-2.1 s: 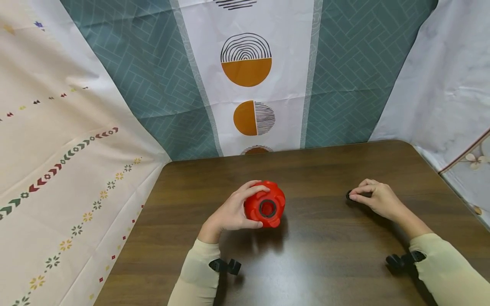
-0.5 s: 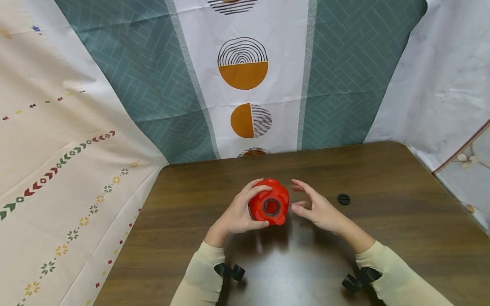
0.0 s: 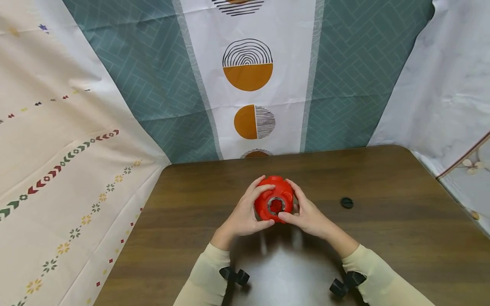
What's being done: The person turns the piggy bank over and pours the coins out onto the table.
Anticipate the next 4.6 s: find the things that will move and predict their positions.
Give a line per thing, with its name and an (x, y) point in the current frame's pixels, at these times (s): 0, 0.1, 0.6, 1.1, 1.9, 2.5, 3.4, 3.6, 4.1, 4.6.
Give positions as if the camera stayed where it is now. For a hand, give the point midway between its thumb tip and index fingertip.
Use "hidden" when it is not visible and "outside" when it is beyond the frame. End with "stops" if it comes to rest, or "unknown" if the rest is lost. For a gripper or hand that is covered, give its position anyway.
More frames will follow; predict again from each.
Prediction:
left hand: (273, 205) (273, 203) (273, 195) (268, 186) (273, 193) stops
right hand: (280, 197) (280, 197) (282, 196) (282, 193) (283, 192) stops

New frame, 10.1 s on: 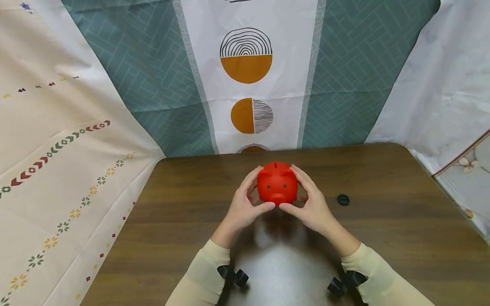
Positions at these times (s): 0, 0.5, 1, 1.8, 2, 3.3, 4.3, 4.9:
red piggy bank: (277, 183) (276, 194) (276, 192) (277, 193) (277, 182) (278, 183) (281, 186) (282, 175)
left hand: (267, 185) (267, 187) (267, 188) (268, 188) (268, 187) (269, 187) (272, 183) (273, 177)
right hand: (282, 187) (282, 189) (282, 190) (282, 189) (283, 188) (285, 188) (286, 184) (288, 179)

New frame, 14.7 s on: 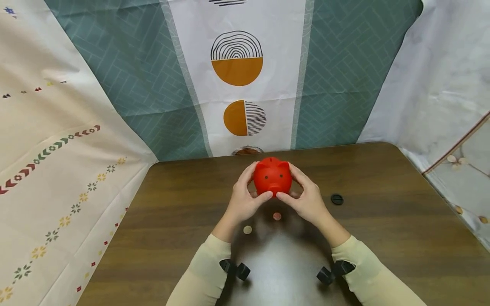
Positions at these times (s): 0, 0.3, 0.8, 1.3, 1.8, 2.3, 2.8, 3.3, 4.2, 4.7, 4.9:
gold coin: hidden hidden hidden hidden hidden hidden hidden (275, 209) (277, 224) stops

